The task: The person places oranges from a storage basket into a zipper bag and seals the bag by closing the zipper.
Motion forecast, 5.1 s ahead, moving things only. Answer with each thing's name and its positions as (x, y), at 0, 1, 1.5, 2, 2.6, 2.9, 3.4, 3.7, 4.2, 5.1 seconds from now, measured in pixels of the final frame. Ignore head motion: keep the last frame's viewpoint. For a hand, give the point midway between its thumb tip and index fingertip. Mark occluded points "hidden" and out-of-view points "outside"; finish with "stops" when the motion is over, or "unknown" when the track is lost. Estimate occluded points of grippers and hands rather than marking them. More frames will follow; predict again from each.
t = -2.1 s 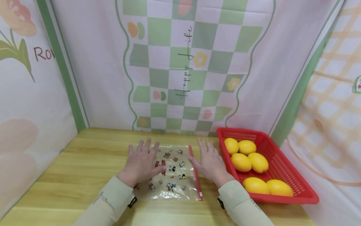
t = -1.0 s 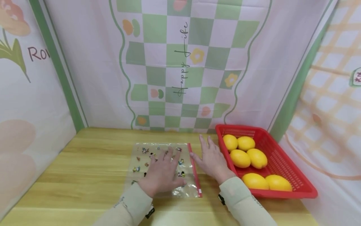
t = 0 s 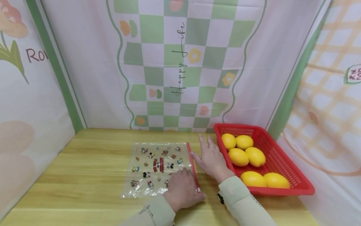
left hand: (205, 184) (205, 187) (201, 187) (196, 184) (195, 175) (193, 171) (191, 170) (190, 170) (189, 170) (191, 173)
right hand: (204, 144) (203, 145) (203, 145) (203, 146) (204, 146) (203, 146) (201, 145) (201, 144) (200, 146) (194, 152)

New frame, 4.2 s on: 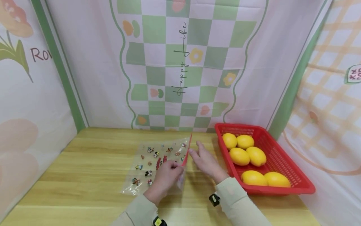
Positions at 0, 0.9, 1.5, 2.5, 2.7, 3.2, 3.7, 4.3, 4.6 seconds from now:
left hand: (190, 168) (193, 171) (195, 173) (196, 167) (194, 164) (190, 156) stops
right hand: (201, 145) (195, 150) (194, 153) (194, 154) stops

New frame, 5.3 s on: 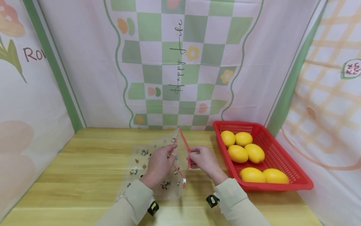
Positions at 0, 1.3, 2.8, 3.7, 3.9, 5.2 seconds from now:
clear cartoon-print zipper bag with red zip: (159, 168) (164, 165) (171, 168) (171, 172) stops
left hand: (183, 149) (170, 146) (174, 155) (176, 157) stops
right hand: (196, 154) (208, 149) (213, 148) (210, 152) stops

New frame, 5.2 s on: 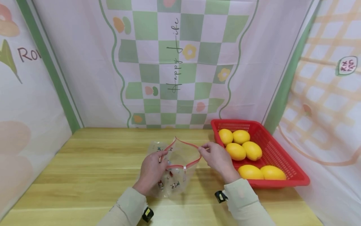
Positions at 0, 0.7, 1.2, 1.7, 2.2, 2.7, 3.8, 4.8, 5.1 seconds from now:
right hand: (208, 148) (212, 143) (217, 142) (225, 142) (233, 144) (242, 149) (249, 163) (246, 168) (245, 168)

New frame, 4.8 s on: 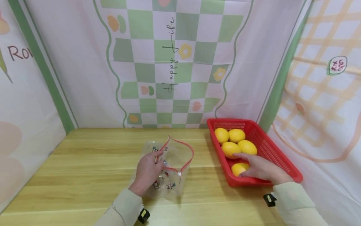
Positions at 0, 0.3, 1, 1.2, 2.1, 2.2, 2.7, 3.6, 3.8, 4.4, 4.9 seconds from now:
yellow-orange citrus fruit: (243, 171) (242, 170) (240, 169) (240, 169) (238, 168) (238, 168) (239, 163) (238, 154) (237, 152) (229, 149) (221, 147)
right hand: (242, 166) (241, 166) (240, 169) (240, 169) (239, 167) (239, 166) (241, 161) (241, 149) (239, 147) (231, 146) (225, 143)

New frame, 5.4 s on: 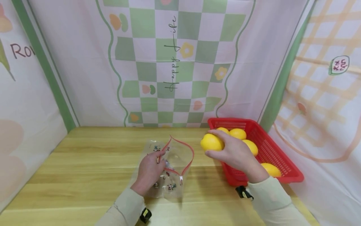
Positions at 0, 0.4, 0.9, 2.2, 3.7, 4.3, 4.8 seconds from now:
yellow-orange citrus fruit: (213, 143) (205, 143) (193, 143) (183, 149) (174, 160) stops
right hand: (215, 141) (207, 141) (196, 141) (186, 147) (188, 153) (192, 151) (194, 147)

